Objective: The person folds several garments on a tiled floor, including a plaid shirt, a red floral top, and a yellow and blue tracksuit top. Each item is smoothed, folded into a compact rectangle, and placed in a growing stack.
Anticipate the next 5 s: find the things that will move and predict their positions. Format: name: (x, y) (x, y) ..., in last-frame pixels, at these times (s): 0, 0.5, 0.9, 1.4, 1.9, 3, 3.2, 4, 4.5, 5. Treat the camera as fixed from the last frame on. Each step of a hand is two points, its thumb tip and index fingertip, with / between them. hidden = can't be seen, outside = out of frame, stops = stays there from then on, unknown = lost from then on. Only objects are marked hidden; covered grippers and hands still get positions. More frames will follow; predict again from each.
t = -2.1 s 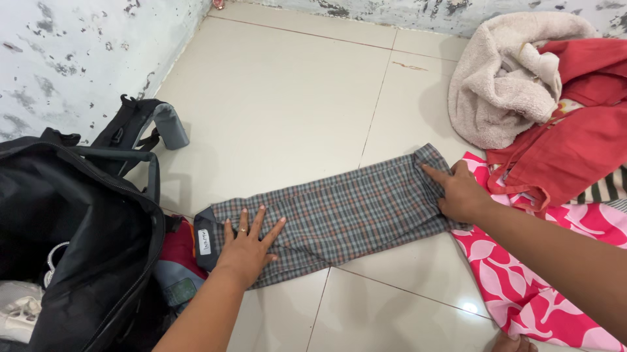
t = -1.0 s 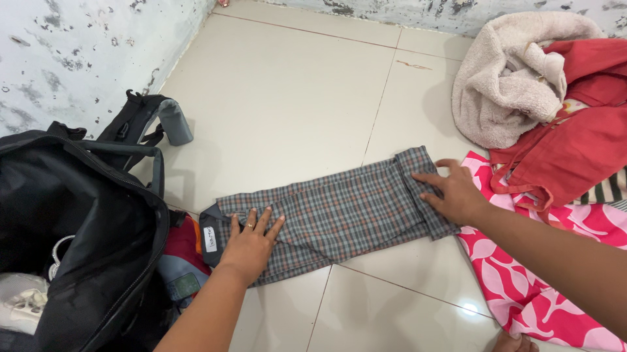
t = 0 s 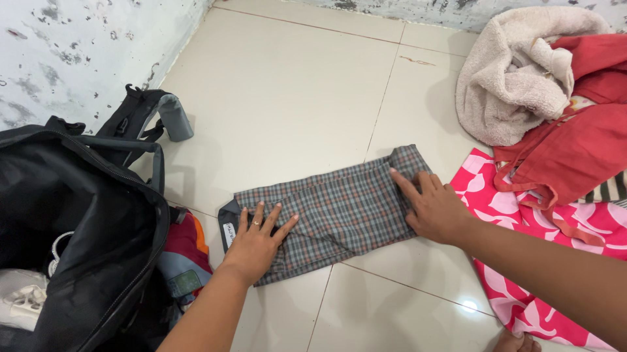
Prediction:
grey plaid shirt: (331, 215) (332, 214) (336, 213) (339, 210) (335, 212) (348, 212) (347, 211) (355, 207) (362, 209) (377, 195)
left hand: (260, 246)/(296, 215) (280, 235)/(290, 208) (259, 217)/(263, 197) (273, 209)/(272, 189) (308, 251)/(309, 209) (304, 244)/(303, 205) (304, 246)/(304, 204) (311, 241)/(311, 203) (309, 241)/(307, 204) (307, 237)/(305, 202)
right hand: (416, 214)/(397, 172) (410, 203)/(400, 174) (416, 205)/(404, 168) (426, 200)/(402, 163) (392, 211)/(378, 182) (389, 207)/(372, 183) (382, 215)/(370, 181) (381, 200)/(366, 176) (377, 211)/(393, 184) (390, 201)/(405, 174)

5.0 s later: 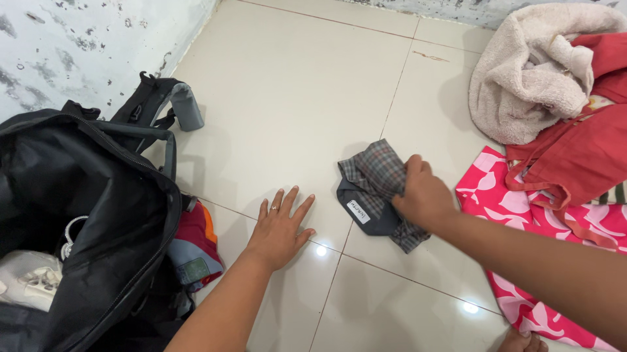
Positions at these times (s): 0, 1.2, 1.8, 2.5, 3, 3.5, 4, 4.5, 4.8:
grey plaid shirt: (384, 191) (338, 214) (233, 233) (194, 234) (170, 212) (172, 195) (209, 235) stops
red floral top: (584, 142) (584, 142) (584, 142) (584, 142) (584, 142) (584, 142) (584, 142) (608, 111) (609, 101)
left hand: (313, 231)/(311, 196) (343, 210)/(322, 198) (283, 200)/(255, 189) (264, 279)/(269, 234) (239, 247)/(237, 210) (256, 242)/(244, 203) (272, 221)/(260, 187) (295, 199)/(285, 161) (299, 179)/(278, 140)
right hand: (397, 198)/(412, 170) (345, 217)/(368, 193) (303, 218)/(310, 188) (339, 215)/(339, 205) (360, 216)/(358, 209) (381, 197)/(378, 192) (505, 179)/(500, 154) (616, 133)/outside outside

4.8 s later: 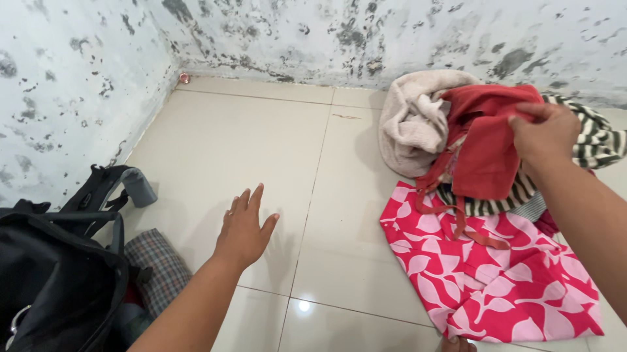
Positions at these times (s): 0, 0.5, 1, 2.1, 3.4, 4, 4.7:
red floral top: (487, 145) (483, 90) (371, 172) (322, 192) (307, 213) (313, 215) (312, 212)
left hand: (275, 216)/(258, 186) (299, 182)/(280, 152) (275, 179)/(270, 156) (221, 169)/(212, 140) (274, 290)/(281, 251) (267, 296)/(282, 267) (254, 286)/(253, 277)
right hand: (513, 123)/(519, 115) (512, 13)/outside (431, 63)/(419, 60) (406, 120)/(383, 100) (404, 260)/(388, 242) (417, 261)/(410, 256) (434, 254)/(427, 249)

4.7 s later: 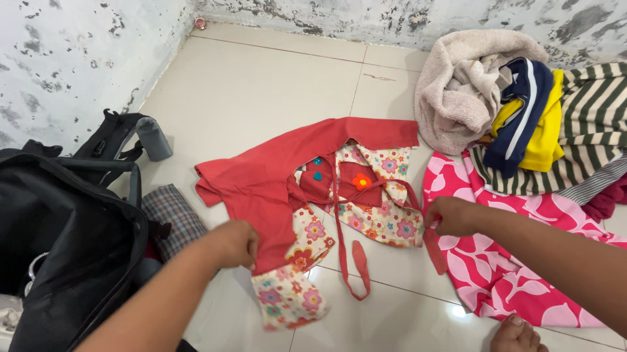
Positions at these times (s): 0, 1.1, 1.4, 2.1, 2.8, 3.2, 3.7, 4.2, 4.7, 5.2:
red floral top: (309, 191) (311, 173) (319, 171) (308, 101) (334, 148) (341, 170) (340, 174) (342, 171) stops
pink leaf-print cloth: (509, 264) (509, 264) (509, 264) (509, 264) (509, 264) (509, 264) (509, 264) (509, 264) (509, 264) (544, 239)
left hand: (248, 268)/(248, 260) (268, 259)/(279, 230) (271, 263)/(271, 240) (101, 78)/(89, 68) (218, 250)/(224, 237) (243, 291)/(238, 277) (259, 292)/(270, 256) (254, 293)/(269, 256) (252, 288)/(259, 260) (244, 278)/(248, 275)
right hand: (438, 233)/(431, 227) (420, 239)/(406, 223) (436, 213)/(435, 197) (476, 41)/(474, 39) (467, 182)/(446, 181) (485, 208)/(460, 213) (377, 263)/(360, 247) (401, 218)/(394, 220) (422, 138)/(408, 124) (454, 258)/(443, 251)

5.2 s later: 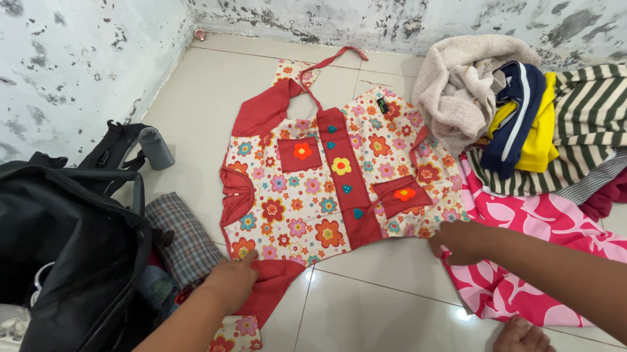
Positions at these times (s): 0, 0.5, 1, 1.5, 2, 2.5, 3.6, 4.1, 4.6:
red floral top: (340, 176) (338, 177) (339, 178) (338, 177) (339, 179) (345, 206) (341, 200) stops
pink leaf-print cloth: (534, 244) (549, 267) (559, 257) (561, 238) stops
left hand: (241, 287)/(245, 284) (238, 290)/(244, 286) (242, 280)/(252, 268) (249, 259)/(244, 254) (228, 290)/(235, 273) (208, 286)/(211, 275) (234, 288)/(256, 264) (235, 282)/(243, 275) (232, 281)/(237, 281)
right hand: (450, 262)/(439, 256) (508, 243)/(501, 234) (497, 235)/(495, 230) (456, 241)/(455, 229) (476, 227)/(464, 214) (492, 234)/(496, 225) (479, 203)/(475, 194) (469, 206)/(476, 196) (461, 215)/(472, 203)

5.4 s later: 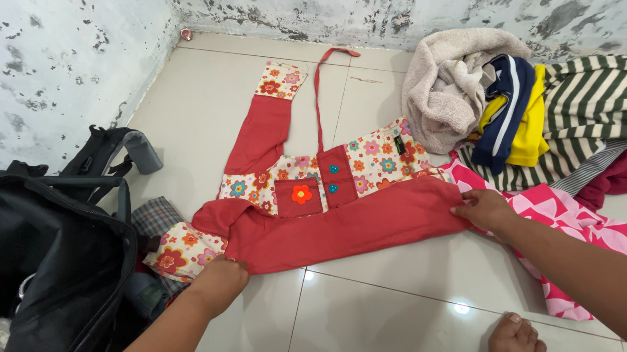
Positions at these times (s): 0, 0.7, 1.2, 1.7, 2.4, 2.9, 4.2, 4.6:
red floral top: (333, 205) (332, 205) (333, 206) (332, 208) (334, 209) (333, 209) (334, 225) (336, 227)
left hand: (224, 286)/(232, 284) (223, 289)/(231, 287) (225, 291)/(232, 288) (198, 272)/(200, 261) (223, 239)/(209, 234) (228, 266)/(221, 265) (214, 305)/(218, 297) (216, 302)/(218, 280)
right hand: (452, 212)/(463, 198) (453, 206)/(451, 190) (464, 204)/(466, 204) (465, 218)/(475, 220) (465, 217)/(473, 218) (468, 211)/(476, 217) (464, 227)/(460, 216) (459, 216)/(440, 193)

